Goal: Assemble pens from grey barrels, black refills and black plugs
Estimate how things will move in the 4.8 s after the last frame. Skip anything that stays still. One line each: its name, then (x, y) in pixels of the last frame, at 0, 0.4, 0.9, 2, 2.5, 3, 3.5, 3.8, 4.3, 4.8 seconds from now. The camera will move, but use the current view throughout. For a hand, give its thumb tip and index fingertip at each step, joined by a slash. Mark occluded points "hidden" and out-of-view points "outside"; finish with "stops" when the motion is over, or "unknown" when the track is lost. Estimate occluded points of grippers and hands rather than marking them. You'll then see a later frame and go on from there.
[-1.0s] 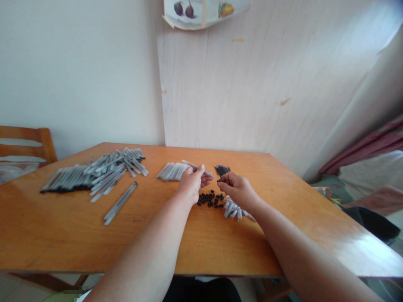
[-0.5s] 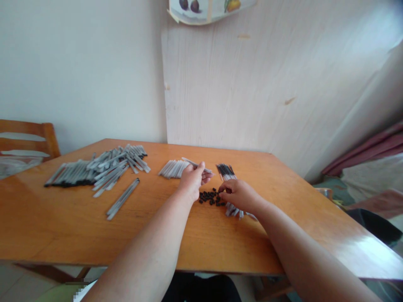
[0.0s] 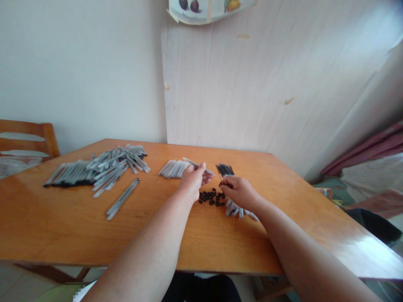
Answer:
grey pen barrel: (198, 167) (203, 167) (177, 159) (184, 160) (183, 157) (176, 160) hidden hidden hidden hidden
black pen refill: hidden hidden (217, 169) (233, 172) hidden hidden hidden hidden hidden hidden
left hand: (206, 164)/(205, 168) (211, 166)/(210, 170) (188, 155)/(187, 161) (194, 161)/(193, 166) (190, 166)/(185, 163) (176, 166)/(175, 165) (177, 171)/(176, 168) stops
right hand: (222, 187)/(220, 190) (221, 180)/(221, 182) (233, 176)/(232, 179) (238, 176)/(238, 178) (241, 173)/(240, 176) stops

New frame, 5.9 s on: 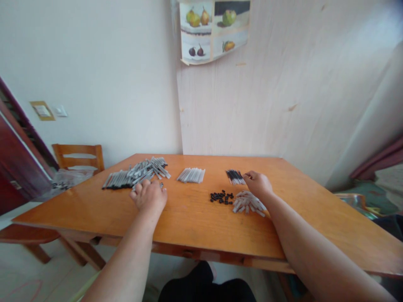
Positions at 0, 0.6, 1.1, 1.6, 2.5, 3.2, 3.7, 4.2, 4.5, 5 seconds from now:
grey pen barrel: (155, 195) (158, 190) (161, 192) (165, 192) (214, 170) (214, 170) (215, 171) (200, 166) (201, 167) (204, 169)
small black plug: hidden hidden hidden hidden (207, 154) (205, 159) (204, 162) (189, 158) (191, 158) (200, 170)
translucent pen cap: hidden hidden hidden hidden (220, 181) (223, 179) (227, 180) (235, 180) (241, 192) (240, 194)
left hand: (164, 189)/(159, 188) (161, 193)/(155, 193) (162, 194)/(157, 193) (164, 193)/(161, 195) (214, 168)/(215, 167) (216, 169)/(216, 169) (217, 169)/(217, 170) (203, 164)/(202, 166) (205, 165)/(203, 168) (205, 161)/(209, 165)
right hand: (245, 176)/(244, 179) (245, 176)/(244, 178) (245, 175)/(245, 179) (245, 175)/(244, 178) (230, 176)/(228, 184) (224, 179)/(225, 184) (225, 180)/(228, 186) (239, 183)/(240, 186) (246, 191)/(244, 192) (249, 194)/(243, 195)

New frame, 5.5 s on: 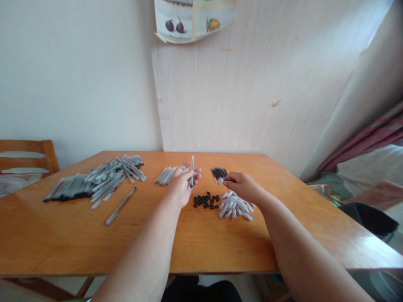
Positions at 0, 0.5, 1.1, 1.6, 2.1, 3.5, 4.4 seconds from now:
small black plug: (192, 186) (207, 187) (209, 185) stops
left hand: (195, 172)/(191, 165) (202, 173)/(200, 169) (203, 172)/(200, 170) (203, 171)/(199, 171) (203, 171)/(198, 172) (203, 171)/(200, 175) (202, 171)/(199, 176)
right hand: (225, 183)/(226, 188) (208, 185)/(207, 194) (209, 186)/(209, 192) (210, 186)/(212, 188) stops

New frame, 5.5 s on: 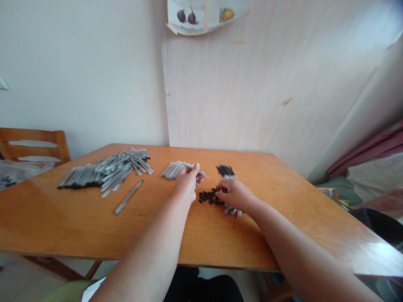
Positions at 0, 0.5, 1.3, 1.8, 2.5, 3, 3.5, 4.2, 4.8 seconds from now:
grey pen barrel: (193, 169) (193, 169) (177, 165) (179, 164) (185, 163) (190, 162) (190, 162) (179, 160) (168, 168)
black pen refill: hidden hidden (212, 173) (234, 168) (233, 174) (232, 174) (233, 173) hidden hidden
left hand: (200, 163)/(197, 169) (201, 163)/(197, 170) (184, 158)/(184, 165) (184, 160)/(186, 166) (191, 167)/(193, 170) (192, 170)/(189, 165) (190, 168)/(188, 166) (176, 166)/(174, 163) (165, 172)/(164, 169)
right hand: (219, 194)/(217, 194) (218, 193)/(216, 194) (228, 179)/(226, 181) (241, 174)/(241, 178) (238, 177)/(239, 180) (236, 177)/(237, 181) (235, 178)/(237, 181) (237, 172)/(237, 175) (237, 172)/(236, 175)

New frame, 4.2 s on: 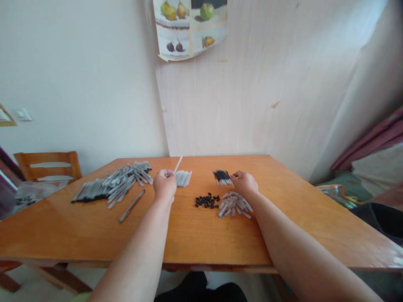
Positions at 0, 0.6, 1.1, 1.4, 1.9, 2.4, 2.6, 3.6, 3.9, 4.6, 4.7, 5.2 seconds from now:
grey pen barrel: (176, 169) (168, 177) (167, 179) (167, 179) hidden hidden hidden hidden hidden hidden hidden hidden
grey pen barrel: (132, 206) (132, 206) (132, 206) (132, 206) (132, 206) (137, 199) (139, 197) (198, 172) (200, 171) (199, 171) (193, 170) (182, 169)
translucent pen cap: hidden hidden hidden hidden hidden hidden hidden (205, 182) (208, 181) (209, 180) (210, 182) (234, 188)
left hand: (173, 175)/(172, 172) (164, 181)/(164, 179) (165, 182)/(167, 180) (166, 182)/(167, 180) (152, 188)/(150, 185) (139, 200)/(135, 199) (140, 200)/(138, 200) (197, 169)/(197, 168) (201, 170)/(201, 168) (201, 169)/(201, 171) (193, 168)/(193, 170) (186, 167)/(185, 170)
right hand: (232, 176)/(233, 179) (231, 176)/(232, 179) (231, 176)/(232, 179) (231, 175)/(232, 178) (231, 176)/(232, 179) (231, 177)/(232, 179) (230, 177)/(231, 180) (209, 183)/(208, 191) (209, 184)/(212, 190) (212, 184)/(217, 189) (214, 185)/(219, 189) (235, 188)/(236, 189)

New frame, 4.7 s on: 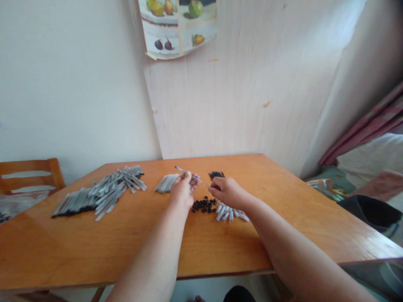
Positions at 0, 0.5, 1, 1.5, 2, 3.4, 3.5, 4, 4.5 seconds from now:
grey pen barrel: (188, 174) (177, 174) (179, 175) (180, 174) (191, 179) (201, 174) (201, 174) (197, 176) (197, 176)
translucent pen cap: (206, 186) (231, 190) (237, 192) hidden hidden hidden hidden hidden hidden
left hand: (188, 172)/(188, 174) (180, 171)/(180, 174) (182, 172)/(181, 176) (185, 173)/(183, 176) (197, 179)/(195, 175) (202, 182)/(198, 168) (203, 179)/(198, 171) (204, 177)/(203, 179) (204, 177)/(201, 179)
right hand: (210, 189)/(216, 193) (231, 190)/(233, 192) (237, 189)/(237, 192) (238, 192)/(236, 194) (227, 185)/(224, 187) (209, 185)/(211, 193) (209, 185)/(211, 192) (210, 184)/(211, 191) (210, 186)/(212, 189)

